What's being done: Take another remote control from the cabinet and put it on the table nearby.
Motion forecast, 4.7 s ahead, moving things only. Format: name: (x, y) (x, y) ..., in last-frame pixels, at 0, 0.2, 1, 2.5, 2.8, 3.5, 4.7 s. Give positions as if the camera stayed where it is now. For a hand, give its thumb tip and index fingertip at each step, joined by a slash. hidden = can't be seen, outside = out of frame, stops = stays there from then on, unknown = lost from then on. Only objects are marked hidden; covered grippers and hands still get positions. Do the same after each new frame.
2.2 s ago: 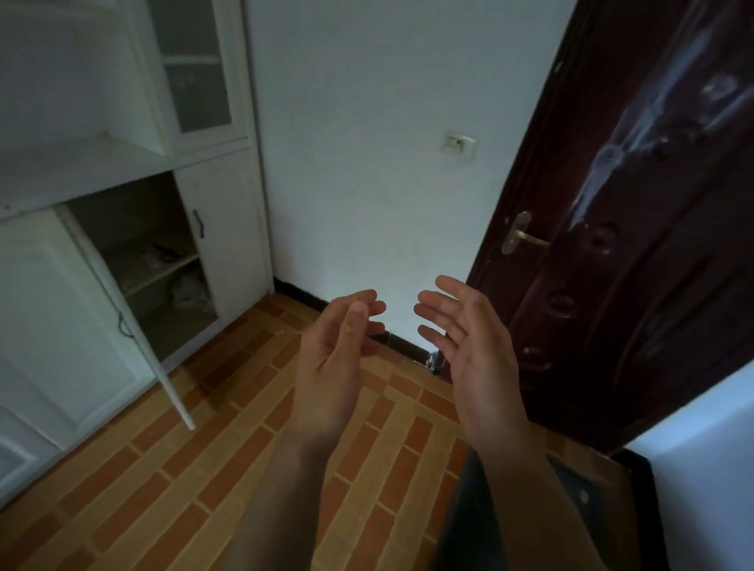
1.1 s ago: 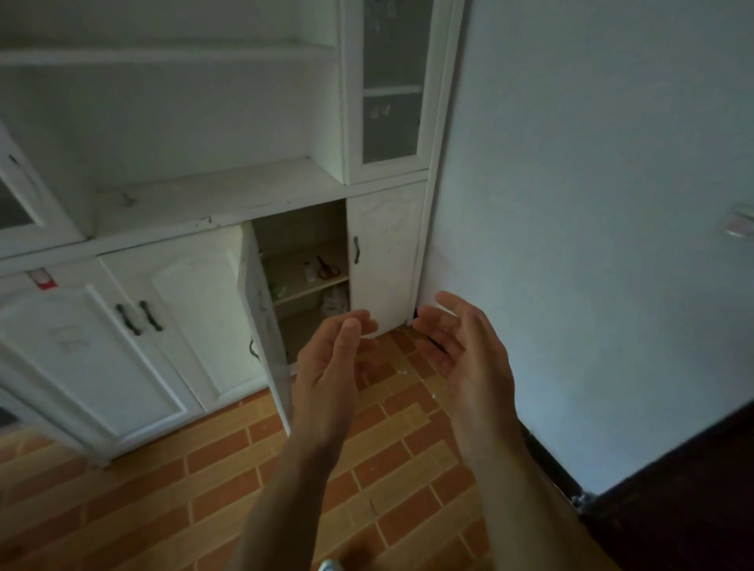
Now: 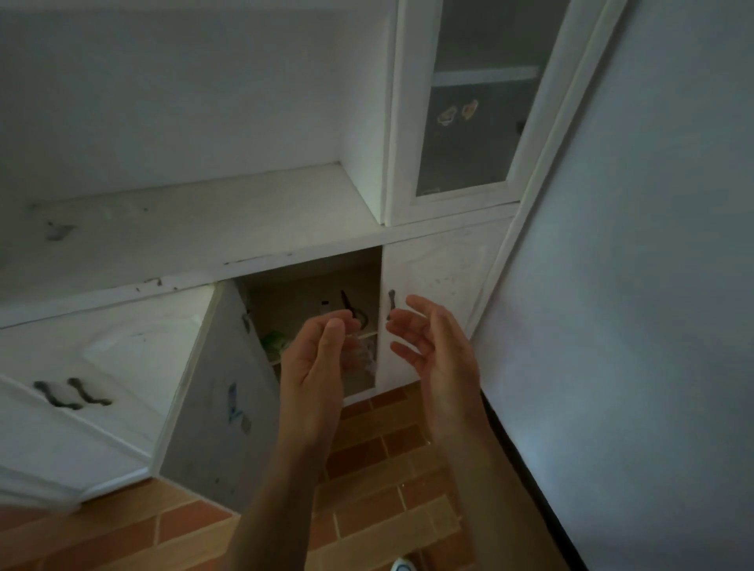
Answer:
left hand: (329, 326)/(356, 323) (315, 279)/(337, 274) (286, 268)/(302, 266) unknown
right hand: (432, 311)/(405, 300) (417, 260)/(390, 257) (361, 258)/(343, 262) unknown

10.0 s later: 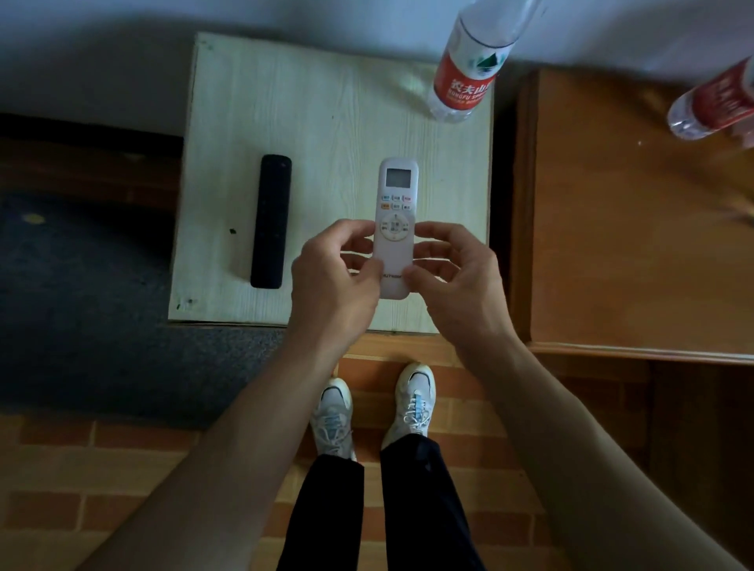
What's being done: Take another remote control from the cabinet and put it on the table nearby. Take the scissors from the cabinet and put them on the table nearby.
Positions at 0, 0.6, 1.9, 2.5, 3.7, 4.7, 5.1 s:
left hand: (382, 246)/(374, 216) (366, 218)/(368, 213) unknown
right hand: (402, 264)/(414, 228) (397, 222)/(392, 220) unknown

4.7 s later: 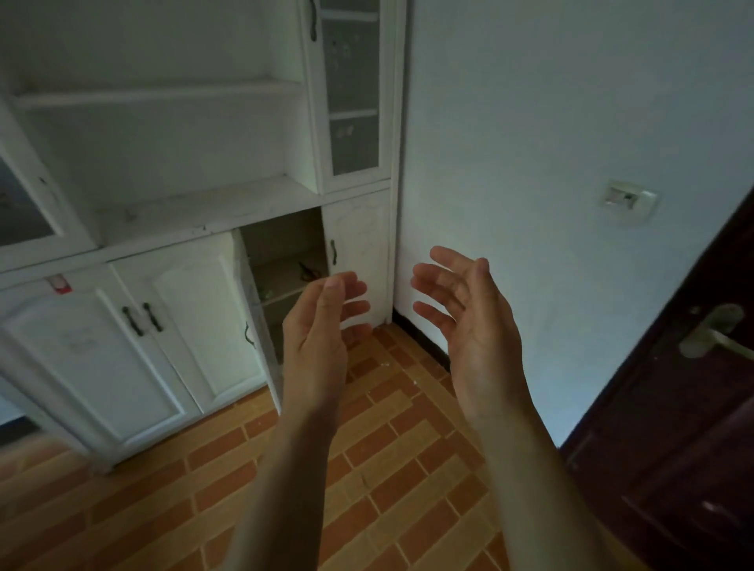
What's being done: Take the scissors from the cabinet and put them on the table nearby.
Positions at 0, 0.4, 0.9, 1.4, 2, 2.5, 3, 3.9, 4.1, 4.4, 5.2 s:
left hand: (335, 281)/(362, 279) (336, 238)/(358, 240) (296, 183)/(309, 186) (305, 176)/(315, 179) (294, 171)/(299, 171) (285, 205)/(292, 205) (295, 255)/(299, 253) (303, 271)/(301, 271) (303, 275)/(300, 273) (303, 278)/(297, 274) (297, 281)/(297, 274)
right hand: (472, 268)/(428, 251) (447, 215)/(410, 214) (375, 163)/(355, 166) (361, 162)/(346, 164) (331, 161)/(319, 167) (314, 193)/(306, 199) (310, 247)/(305, 249) (311, 265)/(310, 265) (310, 267)/(311, 264) (312, 274)/(312, 265) (310, 273)/(308, 270)

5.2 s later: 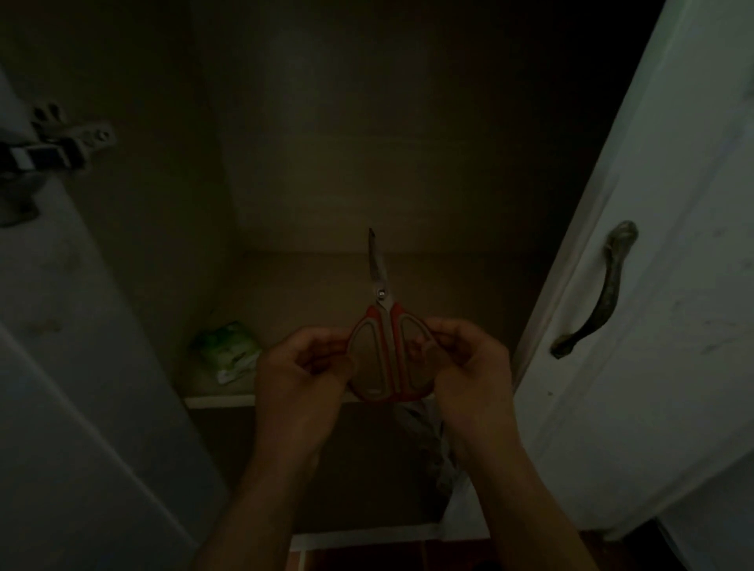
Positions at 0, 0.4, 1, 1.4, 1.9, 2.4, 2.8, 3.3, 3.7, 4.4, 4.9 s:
red-handled scissors: (385, 318) (375, 318) (382, 294) hidden hidden hidden hidden hidden hidden hidden hidden
left hand: (354, 361)/(357, 334) (344, 371)/(343, 352) (320, 359)/(331, 317) unknown
right hand: (425, 342)/(420, 326) (419, 346)/(414, 333) (449, 338)/(439, 309) unknown

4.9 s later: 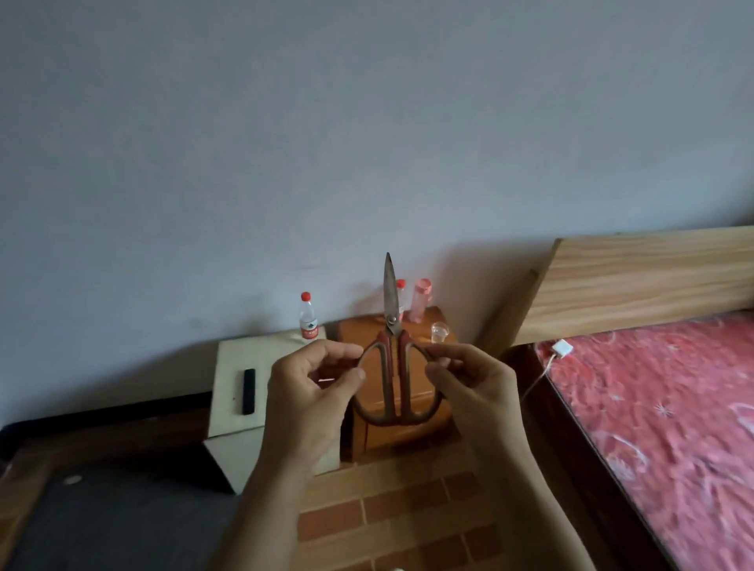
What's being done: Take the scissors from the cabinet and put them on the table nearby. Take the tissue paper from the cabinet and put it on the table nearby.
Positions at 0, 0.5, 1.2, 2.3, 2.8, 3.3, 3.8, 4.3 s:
red-handled scissors: (394, 339) (386, 260) (368, 289) (364, 335) stops
left hand: (362, 370)/(364, 352) (368, 285)/(369, 270) (359, 299)/(359, 294) (356, 339)/(357, 338) (355, 318)/(359, 324) (343, 272)/(352, 282) (323, 198)/(336, 210) (284, 152)/(298, 161)
right hand: (427, 365)/(425, 349) (409, 276)/(406, 265) (382, 299)/(379, 291) (378, 339)/(375, 339) (374, 313)/(369, 317) (383, 278)/(374, 282) (384, 202)/(370, 206) (359, 144)/(336, 147)

